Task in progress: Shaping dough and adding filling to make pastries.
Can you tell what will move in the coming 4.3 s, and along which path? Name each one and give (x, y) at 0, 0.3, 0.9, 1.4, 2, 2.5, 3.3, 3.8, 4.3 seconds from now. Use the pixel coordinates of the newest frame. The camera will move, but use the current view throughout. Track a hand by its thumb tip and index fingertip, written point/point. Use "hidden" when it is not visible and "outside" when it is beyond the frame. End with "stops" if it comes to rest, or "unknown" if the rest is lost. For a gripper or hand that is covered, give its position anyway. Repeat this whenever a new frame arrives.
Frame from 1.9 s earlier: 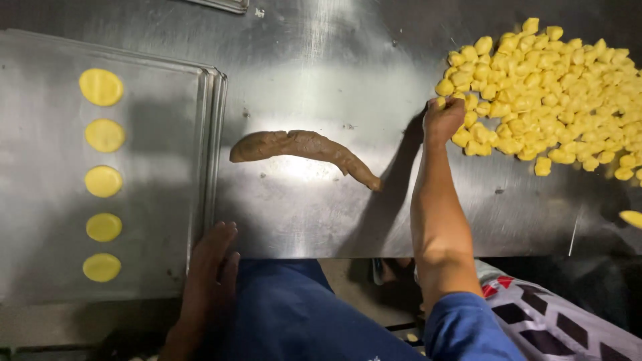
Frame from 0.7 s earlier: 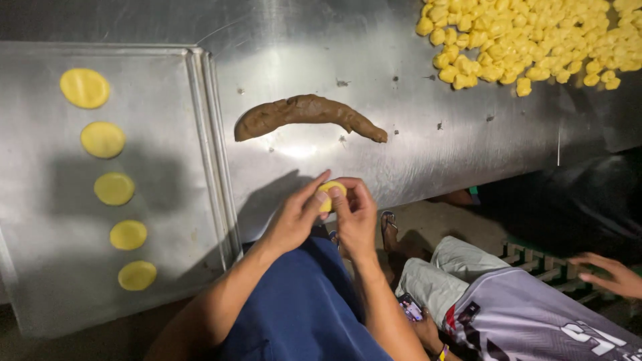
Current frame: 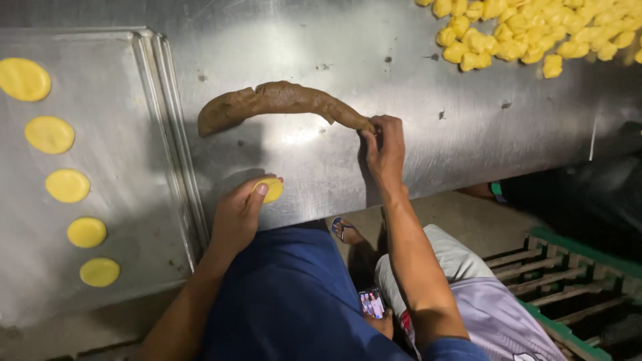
yellow dough piece: (269, 189) (283, 180) (303, 161) (263, 177) (273, 190) (279, 195) (275, 179) (263, 180) (271, 164)
small piece of brown filling: hidden hidden (312, 168) (269, 179) (272, 188) hidden hidden hidden hidden
left hand: (263, 186)/(274, 181) (285, 178)/(291, 168) (300, 164)/(312, 151) (267, 181)/(272, 156) (270, 191)/(273, 161) (271, 196)/(271, 190) (269, 175)/(271, 172) (255, 187)/(252, 172) (272, 181)/(262, 165)
right hand: (365, 129)/(373, 119) (378, 132)/(381, 124) (313, 177)/(315, 163) (278, 192)/(272, 171) (274, 206)/(272, 177) (279, 202)/(283, 182) (279, 176)/(280, 170) (259, 133)/(261, 98) (294, 154)/(293, 146)

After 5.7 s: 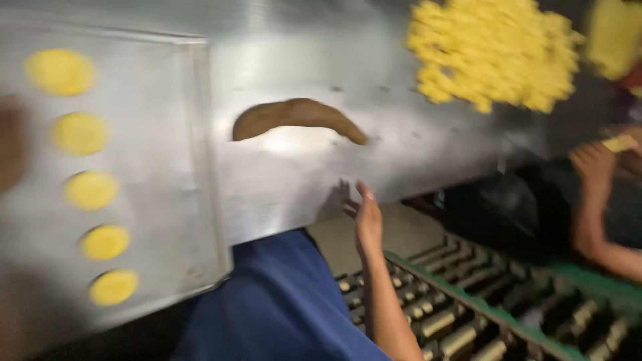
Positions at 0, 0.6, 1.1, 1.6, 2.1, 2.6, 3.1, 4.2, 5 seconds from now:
yellow dough piece: hidden (472, 104) (443, 182) (371, 233) (355, 236) (347, 219) (359, 222) (398, 230) (415, 229)
small piece of brown filling: hidden hidden hidden hidden hidden hidden (417, 173) hidden (414, 228)
left hand: (74, 85)/(31, 40) (359, 222)/(359, 201) (423, 197)/(416, 179) (376, 240)/(369, 216) (354, 236)/(356, 217) (346, 217)/(347, 205) (364, 226)/(356, 208) (401, 233)/(411, 210) (412, 239)/(416, 223)
right hand: (370, 193)/(359, 184) (471, 108)/(480, 95) (443, 191)/(450, 184) (367, 237)/(365, 226) (356, 230)/(354, 228) (411, 181)/(428, 168) (415, 177)/(419, 170) (396, 231)/(399, 212) (418, 224)/(417, 217)

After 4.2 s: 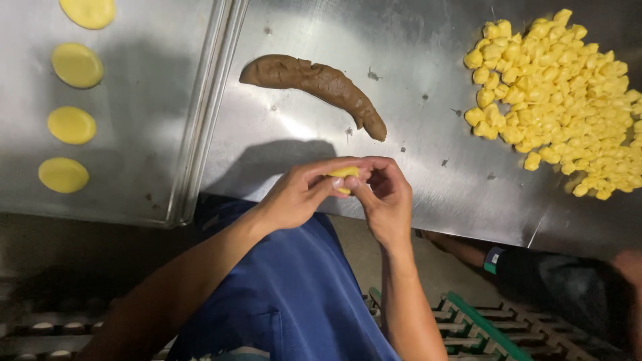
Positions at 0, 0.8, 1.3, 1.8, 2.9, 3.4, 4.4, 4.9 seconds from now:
yellow dough piece: (344, 178) (358, 181) (341, 173) (328, 167) (321, 140) outside outside (162, 19)
left hand: (343, 180)/(363, 156) (353, 189)/(362, 168) (335, 162)/(343, 160) (326, 158)/(333, 151) (322, 150)/(320, 153) (161, 168)/(158, 151) (201, 2)/outside (363, 184)/(370, 167)
right hand: (342, 181)/(354, 161) (370, 180)/(373, 172) (338, 162)/(341, 158) (330, 172)/(331, 165) (342, 139)/(334, 140) outside (446, 195)/(440, 188) (481, 152)/(484, 158)

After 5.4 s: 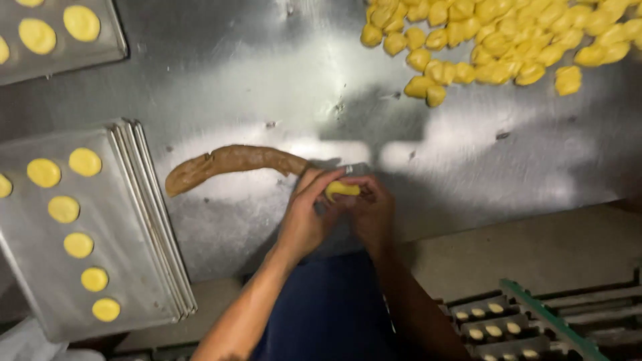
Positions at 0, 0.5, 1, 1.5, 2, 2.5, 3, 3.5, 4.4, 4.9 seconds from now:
yellow dough piece: (342, 190) (253, 223) (167, 238) (213, 215) (241, 211) (270, 208) (272, 202) (312, 128) (319, 133) (317, 120)
small piece of brown filling: hidden hidden (262, 173) (277, 188) (253, 209) (278, 209) (277, 200) hidden hidden hidden
left hand: (348, 203)/(343, 170) (247, 225)/(256, 212) (171, 242)/(181, 228) (221, 219)/(223, 201) (259, 214)/(261, 190) (267, 204)/(277, 184) (267, 220)/(266, 193) (313, 123)/(314, 121) (304, 140)/(306, 129) (329, 119)/(309, 122)
right hand: (343, 190)/(346, 180) (276, 224)/(283, 201) (266, 182)/(260, 170) (283, 194)/(285, 182) (257, 225)/(248, 206) (280, 218)/(286, 202) (294, 197)/(294, 190) (317, 129)/(316, 122) (327, 104)/(330, 83) (368, 107)/(373, 95)

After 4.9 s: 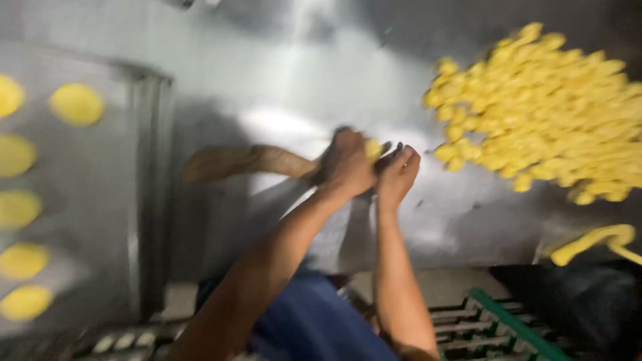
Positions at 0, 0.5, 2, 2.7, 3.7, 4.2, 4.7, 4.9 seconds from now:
yellow dough piece: (372, 150) (108, 165) hidden hidden hidden outside stops
yellow dough piece: hidden hidden (466, 164) (415, 238) (308, 255) (278, 263) (187, 254) (182, 264)
yellow dough piece: hidden hidden (451, 145) (425, 246) (424, 172) stops
left hand: (386, 158)/(363, 148) (112, 163)/(101, 144) (90, 185)/(65, 154) (417, 247)/(438, 230) (297, 262)/(301, 244) (277, 266)/(284, 260) (182, 254)/(199, 240) (173, 266)/(196, 247)
right hand: (403, 157)/(408, 149) (153, 167)/(157, 141) (473, 165)/(472, 173) (451, 280)/(445, 254) (297, 259)/(308, 246) (289, 260)/(290, 251) (317, 198)/(331, 189) (321, 201)/(327, 193)

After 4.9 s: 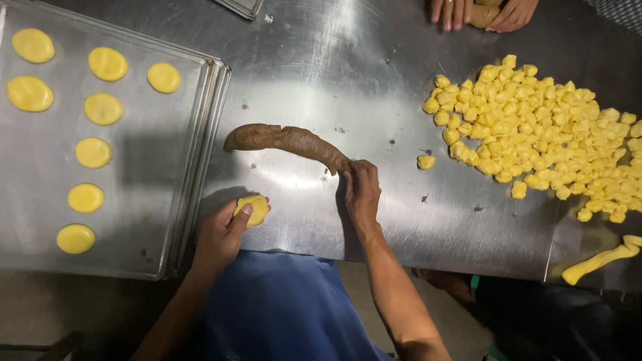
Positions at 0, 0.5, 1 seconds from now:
yellow dough piece: (252, 211) (303, 188) (290, 191)
small piece of brown filling: (352, 167) (348, 183) (296, 197)
left hand: (248, 208)/(260, 200) (302, 184)/(312, 177) (293, 195)/(301, 177)
right hand: (347, 172)/(352, 163) (348, 194)/(352, 178) (299, 209)/(299, 188)

